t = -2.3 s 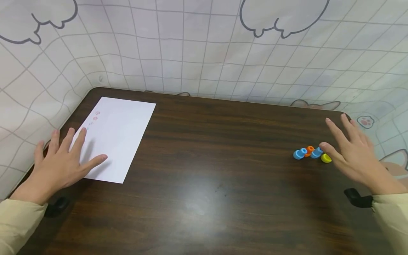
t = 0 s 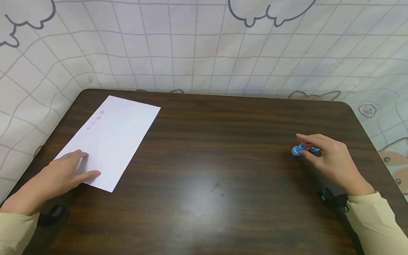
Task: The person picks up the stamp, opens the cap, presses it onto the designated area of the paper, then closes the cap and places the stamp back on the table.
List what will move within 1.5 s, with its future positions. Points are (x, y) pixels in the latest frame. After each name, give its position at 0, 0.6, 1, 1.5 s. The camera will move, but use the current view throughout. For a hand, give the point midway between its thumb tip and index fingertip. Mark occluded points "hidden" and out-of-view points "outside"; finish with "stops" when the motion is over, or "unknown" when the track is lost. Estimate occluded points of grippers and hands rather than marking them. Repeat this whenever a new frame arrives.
white sheet of paper: (112, 140) (120, 142) (123, 143) (128, 145)
left hand: (96, 163) (104, 163) (106, 163) (108, 163)
right hand: (294, 145) (293, 149) (290, 151) (288, 153)

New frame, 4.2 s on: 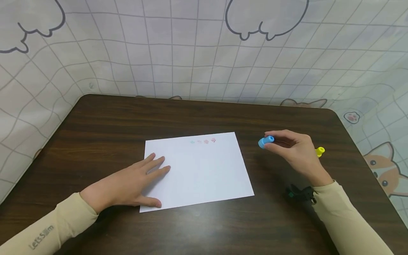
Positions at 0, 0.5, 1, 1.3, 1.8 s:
white sheet of paper: (194, 170) (204, 180) (206, 183) stops
light blue stamp: (267, 141) (258, 139) (251, 140) (250, 140) (245, 142)
light blue stamp cap: (262, 144) (253, 142) (245, 144) (244, 143) (238, 145)
left hand: (167, 183) (174, 193) (176, 195) (179, 179) (191, 152)
right hand: (263, 140) (255, 139) (247, 140) (246, 140) (241, 142)

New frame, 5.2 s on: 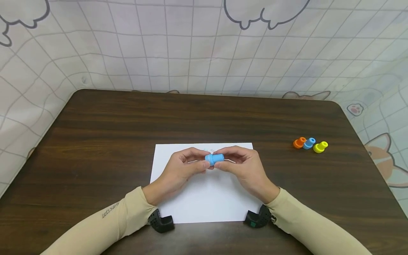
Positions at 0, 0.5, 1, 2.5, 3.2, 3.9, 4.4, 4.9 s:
light blue stamp: (217, 159) (218, 156) (216, 156) (219, 158) (222, 152) (232, 149) (239, 147) (242, 147)
light blue stamp cap: (209, 159) (210, 157) (208, 157) (210, 160) (205, 159) (193, 159) (186, 160) (185, 161)
left hand: (209, 159) (211, 156) (209, 156) (208, 158) (205, 156) (193, 158) (187, 159) (187, 160)
right hand: (214, 158) (216, 156) (213, 155) (215, 157) (220, 150) (230, 147) (236, 145) (240, 144)

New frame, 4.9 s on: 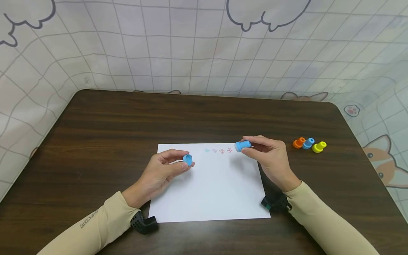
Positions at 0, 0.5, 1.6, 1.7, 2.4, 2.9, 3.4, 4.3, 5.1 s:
light blue stamp: (243, 146) (245, 150) (246, 157) (246, 158) (245, 162) stops
right hand: (241, 144) (242, 147) (243, 156) (243, 156) (242, 160) stops

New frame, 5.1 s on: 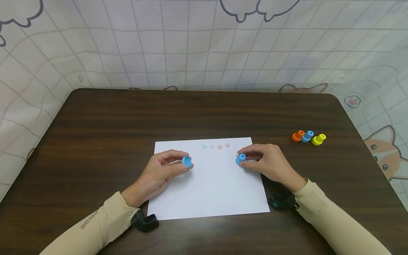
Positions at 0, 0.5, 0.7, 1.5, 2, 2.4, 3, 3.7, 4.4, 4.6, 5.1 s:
light blue stamp: (241, 159) (241, 158) (243, 155) (249, 137) (248, 130) (246, 131) (240, 138) (233, 144) stops
light blue stamp cap: (187, 161) (186, 159) (186, 156) (192, 145) (206, 141) (217, 139) (223, 143) stops
left hand: (187, 160) (187, 158) (187, 155) (194, 145) (207, 141) (217, 139) (223, 143) (225, 146) stops
right hand: (238, 159) (238, 158) (240, 155) (246, 137) (246, 130) (244, 131) (238, 138) (231, 144) stops

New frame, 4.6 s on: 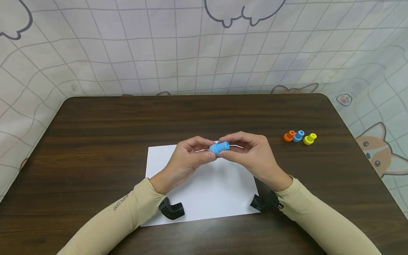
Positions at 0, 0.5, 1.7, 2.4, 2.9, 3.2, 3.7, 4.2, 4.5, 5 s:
light blue stamp: (222, 147) (221, 146) (222, 145) (223, 145) (227, 146) (234, 145) (248, 145) (266, 145) (280, 149) (302, 155)
light blue stamp cap: (214, 149) (213, 149) (213, 147) (215, 146) (218, 149) (225, 148) (240, 147) (258, 147) (272, 151) (294, 157)
left hand: (215, 149) (214, 149) (214, 148) (215, 148) (218, 149) (217, 147) (207, 153) (188, 161) (179, 168) (169, 173)
right hand: (220, 148) (219, 148) (219, 145) (221, 145) (224, 147) (231, 146) (245, 144) (262, 146) (275, 149) (295, 154)

